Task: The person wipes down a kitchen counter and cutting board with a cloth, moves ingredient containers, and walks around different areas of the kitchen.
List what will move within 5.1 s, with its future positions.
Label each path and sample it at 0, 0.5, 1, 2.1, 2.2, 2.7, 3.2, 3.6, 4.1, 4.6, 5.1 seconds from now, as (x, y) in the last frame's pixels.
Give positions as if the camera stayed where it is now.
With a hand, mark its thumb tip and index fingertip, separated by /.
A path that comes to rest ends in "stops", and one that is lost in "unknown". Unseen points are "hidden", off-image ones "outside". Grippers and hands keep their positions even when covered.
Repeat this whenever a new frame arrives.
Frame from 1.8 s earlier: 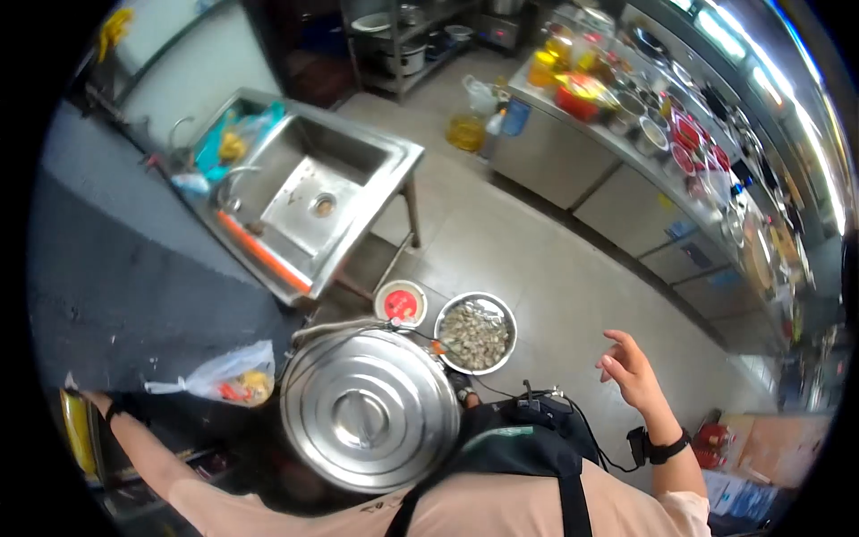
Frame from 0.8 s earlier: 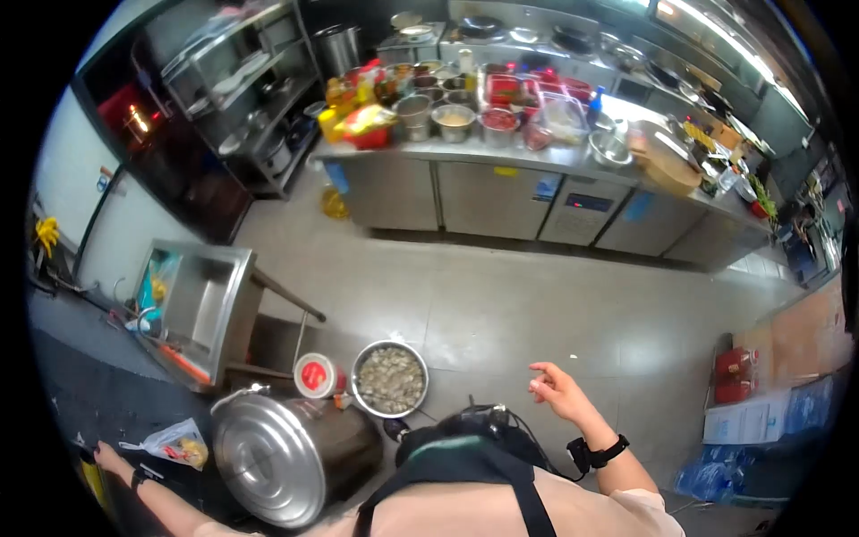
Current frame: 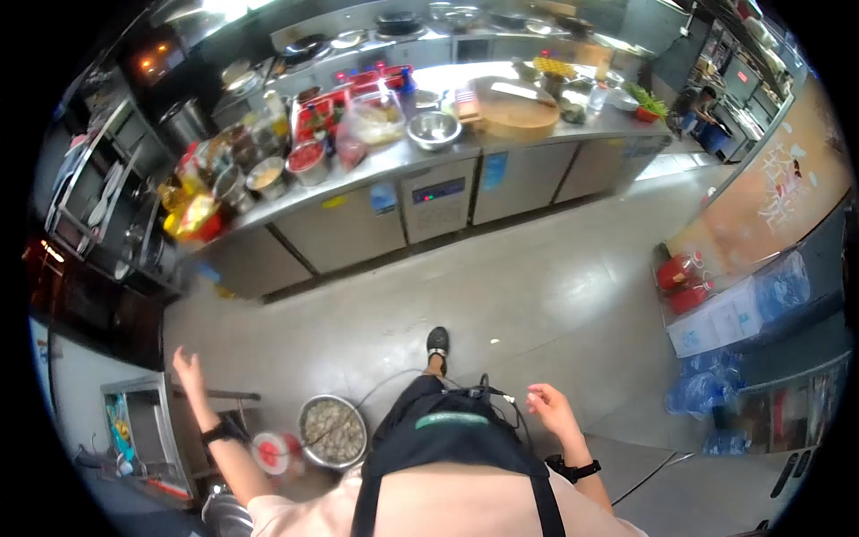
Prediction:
left hand: (194, 357)/(181, 346) (349, 260)/(344, 257) (517, 190)/(518, 187) (645, 159)/(641, 160) (649, 155)/(646, 156) (672, 155)/(669, 156) (691, 139)/(688, 140) (692, 130)/(689, 131) (702, 132)/(700, 132) (703, 127)/(699, 127) (712, 121)/(710, 122)
right hand: (531, 397)/(530, 390) (560, 286)/(561, 285) (596, 264)/(596, 268) (688, 207)/(686, 210) (691, 205)/(690, 207) (715, 194)/(714, 196) (712, 152)/(711, 154) (717, 157)/(717, 159) (728, 156)/(728, 158) stops

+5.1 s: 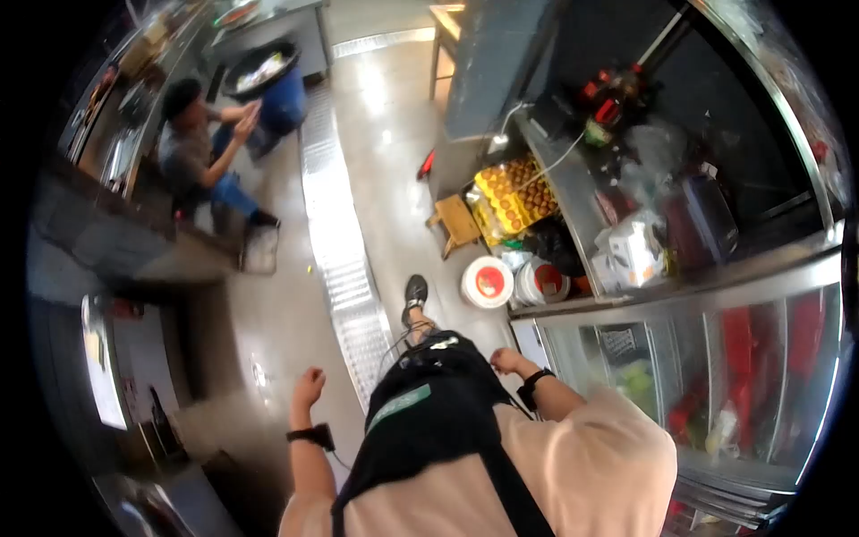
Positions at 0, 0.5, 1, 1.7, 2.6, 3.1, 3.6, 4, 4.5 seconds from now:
left hand: (323, 378)/(320, 373) (305, 285)/(306, 289) (283, 153)/(284, 159) (312, 51)/(313, 55) outside outside outside outside outside
right hand: (492, 361)/(492, 364) (436, 197)/(437, 200) (402, 118)/(403, 123) (397, 43)/(398, 46) outside outside outside outside outside

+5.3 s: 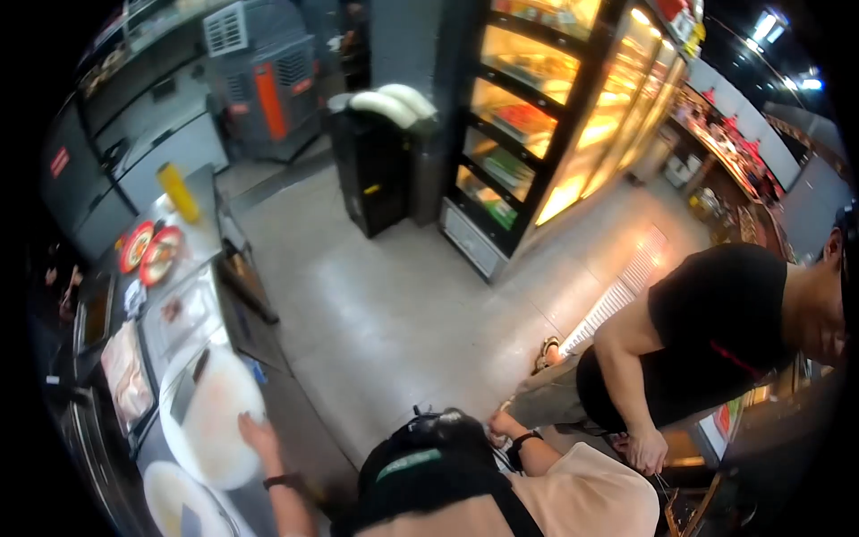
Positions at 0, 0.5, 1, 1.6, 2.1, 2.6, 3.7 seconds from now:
left hand: (265, 423)/(249, 413) (264, 421)/(243, 418) (256, 418)/(237, 412) (326, 489)/(309, 505) (330, 511)/(316, 524) stops
right hand: (488, 423)/(488, 428) (479, 452)/(480, 455) (459, 390)/(460, 391) (363, 328)/(367, 331) (348, 353)/(349, 351) (350, 371)/(354, 370) (357, 400)/(361, 397)

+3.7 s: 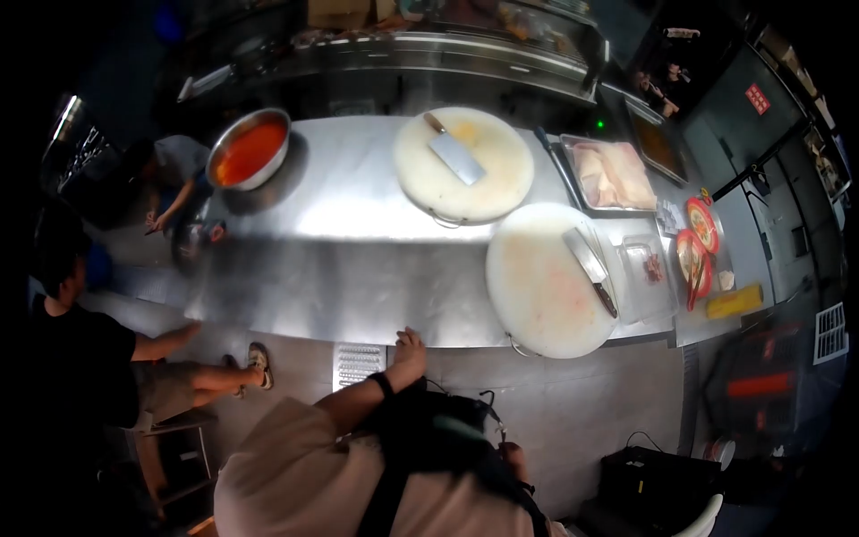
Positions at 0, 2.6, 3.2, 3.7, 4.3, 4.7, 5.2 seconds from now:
left hand: (419, 359)/(417, 336) (414, 351)/(411, 332) (431, 366)/(424, 341) (589, 404)/(587, 392) (648, 392)/(648, 388) (630, 404)/(628, 400) (595, 477)/(598, 472)

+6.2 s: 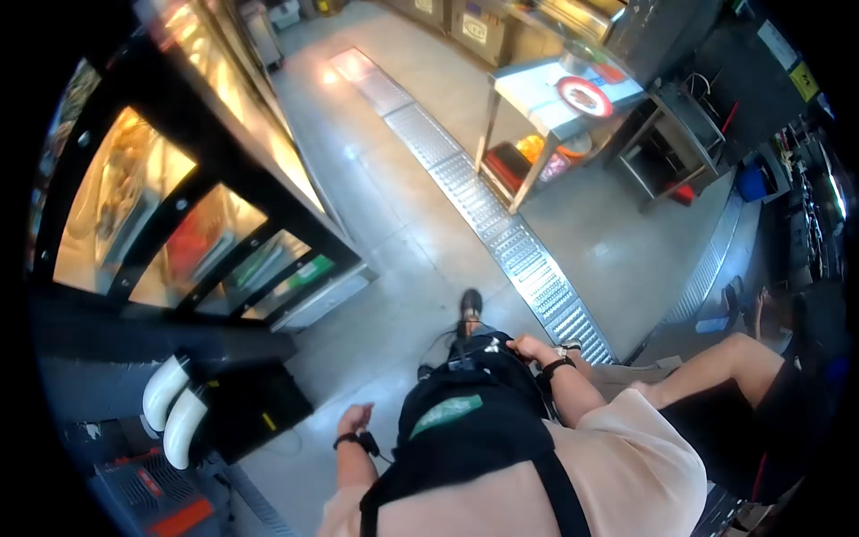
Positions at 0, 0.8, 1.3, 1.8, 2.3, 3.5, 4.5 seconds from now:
left hand: (373, 405)/(368, 415) (384, 207)/(381, 218) (340, 163)/(342, 170) (338, 119)/(340, 127) (345, 89)/(349, 91) (323, 11)/(323, 9) outside
right hand: (507, 343)/(517, 355) (522, 211)/(527, 214) (456, 101)/(458, 101) (437, 71)/(439, 73) (416, 43)/(414, 43) (398, 2)/(394, 3) outside

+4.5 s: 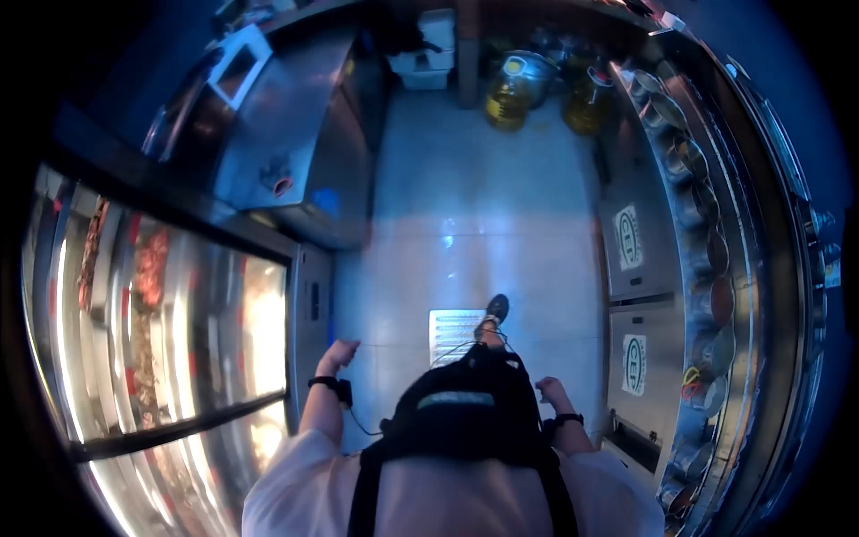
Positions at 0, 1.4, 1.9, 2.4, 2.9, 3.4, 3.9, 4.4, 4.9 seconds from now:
left hand: (358, 344)/(355, 355) (380, 122)/(376, 127) (399, 43)/(393, 49) outside stops
right hand: (537, 384)/(538, 388) (501, 126)/(505, 131) (491, 60)/(493, 63) (479, 51)/(478, 52) (459, 34)/(459, 36) (456, 37)/(456, 39) stops

